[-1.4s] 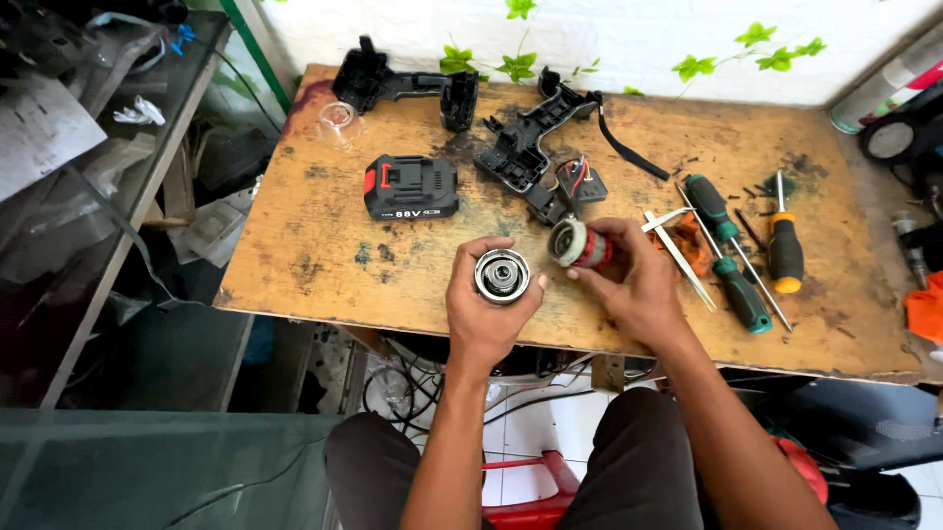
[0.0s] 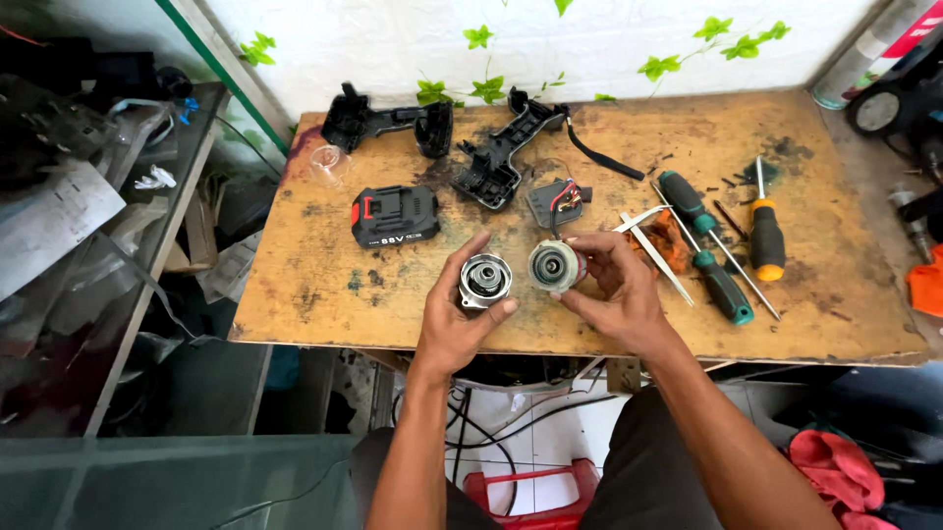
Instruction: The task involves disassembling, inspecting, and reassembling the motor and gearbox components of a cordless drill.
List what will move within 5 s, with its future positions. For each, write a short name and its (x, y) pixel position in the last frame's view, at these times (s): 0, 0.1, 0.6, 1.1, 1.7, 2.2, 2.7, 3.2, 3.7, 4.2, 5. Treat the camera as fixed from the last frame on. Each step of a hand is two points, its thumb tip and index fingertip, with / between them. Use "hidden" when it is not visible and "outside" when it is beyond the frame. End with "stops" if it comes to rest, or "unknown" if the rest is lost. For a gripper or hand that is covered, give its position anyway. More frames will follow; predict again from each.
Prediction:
red motor with wired switch assembly: (557, 266) (559, 267) (561, 265) (563, 262) (557, 265) (546, 267) (541, 267) (537, 266) (541, 257) (566, 243) (562, 252)
left hand: (516, 303)/(484, 237) (516, 306)/(479, 237) (526, 316)/(494, 261) (521, 304)/(487, 253) (529, 308)/(491, 261) (529, 317)/(499, 262) (524, 315)/(491, 259) (524, 316)/(498, 263) (497, 292)/(496, 254) (456, 262)/(488, 244) (463, 268)/(477, 231)
right hand: (553, 296)/(575, 244) (554, 296)/(578, 245) (557, 296)/(580, 247) (556, 295)/(581, 243) (557, 295)/(568, 245) (544, 292)/(542, 245) (536, 294)/(535, 246) (536, 284)/(522, 248) (538, 282)/(533, 237) (554, 270)/(573, 225) (557, 276)/(568, 239)

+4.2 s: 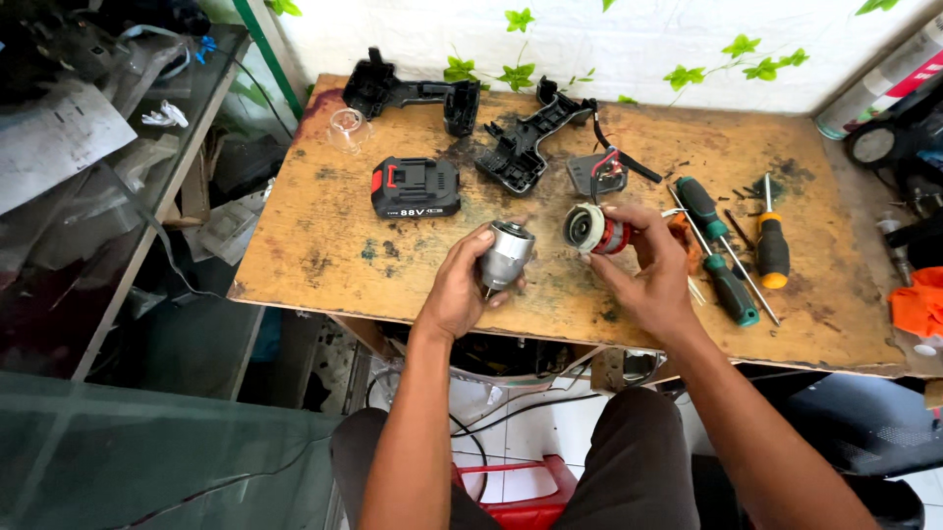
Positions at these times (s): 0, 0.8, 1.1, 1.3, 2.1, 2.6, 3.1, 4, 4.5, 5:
silver metal gearbox: (504, 256) (502, 249) (506, 248) (506, 246) (514, 255) (515, 260) (507, 263) (507, 266) (512, 269) (517, 275)
red motor with wired switch assembly: (597, 231) (588, 240) (591, 239) (586, 241) (572, 246) (571, 253) (560, 255) (558, 264) (567, 266) (569, 274)
left hand: (490, 237)/(521, 223) (496, 244)/(509, 210) (500, 239)/(500, 223) (497, 232)/(502, 224) (511, 239)/(519, 233) (512, 240)/(525, 233) (506, 242)/(517, 237) (511, 239)/(523, 240) (515, 252)/(525, 242) (520, 261)/(530, 246)
right hand: (583, 256)/(609, 212) (581, 264)/(598, 227) (583, 261)/(602, 221) (578, 263)/(595, 223) (568, 264)/(560, 231) (568, 270)/(552, 233) (545, 283)/(528, 231) (546, 284)/(531, 249) (544, 293)/(539, 247) (549, 300)/(539, 260)

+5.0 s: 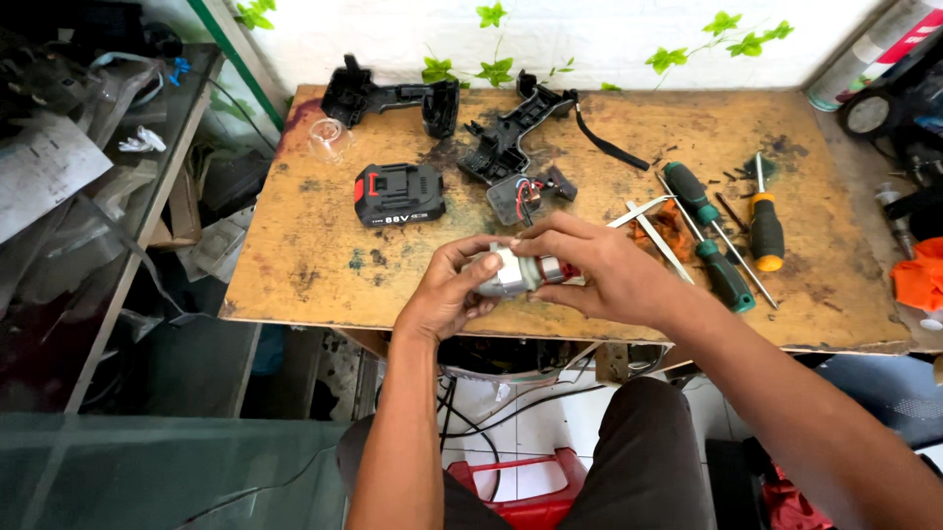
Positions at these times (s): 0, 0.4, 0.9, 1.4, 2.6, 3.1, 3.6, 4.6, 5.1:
silver metal gearbox: (501, 272) (496, 270) (501, 268) (505, 270) (543, 276) (543, 282) (545, 284) (536, 260) (529, 258)
red motor with wired switch assembly: (550, 268) (547, 265) (550, 265) (562, 267) (579, 278) (581, 274) (584, 268) (523, 204) (495, 218)
left hand: (502, 257)/(512, 241) (490, 242)/(506, 237) (503, 252)/(507, 240) (526, 278)/(522, 234) (583, 295)/(563, 252) (573, 303)/(551, 255) (567, 308)/(557, 248) (517, 215)/(516, 217) (488, 237)/(520, 225)
right hand: (531, 295)/(518, 256) (522, 296)/(506, 245) (527, 291)/(516, 253) (538, 299)/(531, 245) (563, 298)/(565, 254) (568, 295)/(558, 253) (561, 289)/(553, 256) (599, 226)/(600, 222) (554, 294)/(563, 299)

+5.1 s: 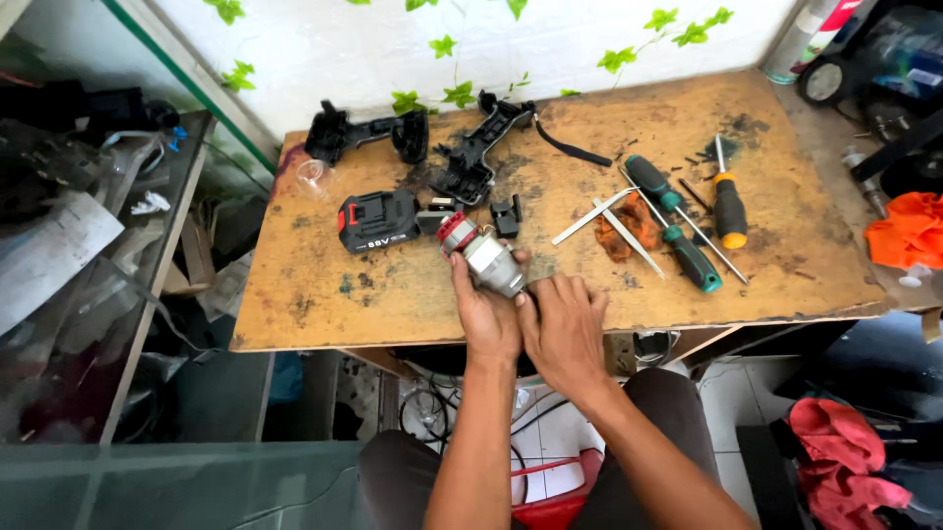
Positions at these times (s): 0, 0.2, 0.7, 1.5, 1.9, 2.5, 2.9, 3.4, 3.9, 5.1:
silver metal gearbox: (495, 266) (497, 269) (501, 274) (518, 272) (520, 275) (520, 274) (517, 273) (516, 274) (501, 277) (416, 271)
red motor with wired switch assembly: (460, 234) (462, 236) (462, 238) (475, 235) (477, 234) (479, 234) (477, 231) (479, 231) (507, 221) (432, 230)
left hand: (455, 252)/(485, 237) (455, 253)/(488, 237) (457, 258)/(490, 238) (483, 266)/(488, 236) (479, 265)/(494, 234) (481, 263)/(495, 236) (477, 259)/(497, 234) (478, 261)/(496, 239) (495, 246)/(503, 214) (413, 234)/(429, 242)
right hand: (520, 298)/(531, 301) (521, 301)/(531, 306) (524, 308)/(535, 309) (552, 297)/(547, 320) (554, 305)/(546, 320) (552, 309)/(548, 310) (549, 305)/(553, 329) (548, 305)/(543, 328) (590, 267)/(566, 278) (523, 274)/(502, 240)

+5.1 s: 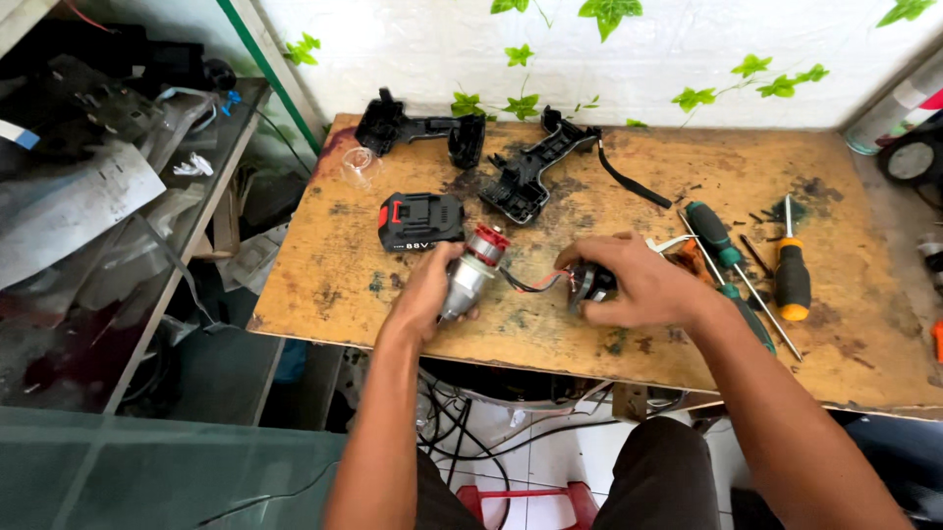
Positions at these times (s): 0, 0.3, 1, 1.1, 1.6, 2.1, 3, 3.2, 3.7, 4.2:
silver metal gearbox: (464, 286) (480, 280) (493, 272) (492, 278) (483, 283) (486, 284) (483, 280) (484, 277) (489, 278) (488, 267)
red motor with wired switch assembly: (488, 246) (501, 246) (525, 272) (522, 272) (526, 271) (531, 276) (534, 273) (537, 277) (537, 279) (543, 269)
left hand: (470, 247)/(481, 257) (489, 251)/(504, 272) (516, 302)/(503, 247) (510, 310)/(500, 228) (498, 314)/(476, 240) (490, 313)/(477, 268) (499, 313)/(483, 260) (502, 304)/(484, 254) (490, 271)/(479, 257) (491, 302)/(477, 244)
right hand: (580, 311)/(562, 270) (591, 310)/(573, 278) (513, 306)/(490, 243) (515, 314)/(490, 246) (508, 307)/(497, 250) (500, 314)/(501, 258) (510, 280)/(495, 249) (505, 313)/(494, 248) (506, 306)/(494, 252) (513, 293)/(504, 245)

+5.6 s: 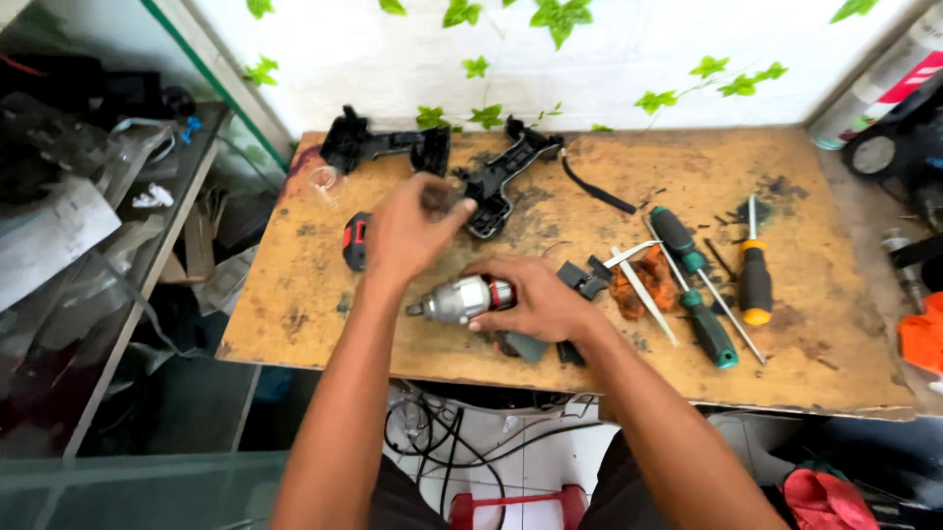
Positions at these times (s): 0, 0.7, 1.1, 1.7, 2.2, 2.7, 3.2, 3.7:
silver metal gearbox: (454, 300) (468, 297) (456, 302) (462, 293) (508, 232) (528, 219) (531, 231) (437, 293)
red motor with wired switch assembly: (501, 294) (506, 292) (500, 294) (508, 288) (550, 251) (567, 246) (578, 253) (490, 293)
black drill housing half with wrist strap: (504, 174) (512, 156) (422, 191) (347, 282) (404, 286) (424, 286) (461, 263) (444, 250)
left hand: (474, 206)/(449, 190) (514, 173)/(490, 159) (456, 180)/(418, 188) (349, 295)/(334, 272) (391, 305)/(389, 269) (398, 283)/(412, 268) (445, 266)/(448, 244) (348, 267)/(400, 248)
right hand: (467, 328)/(459, 272) (474, 323)/(466, 270) (470, 332)/(461, 274) (481, 320)/(475, 268) (504, 269)/(524, 226) (520, 253)/(547, 215) (535, 266)/(551, 214) (454, 331)/(453, 273)

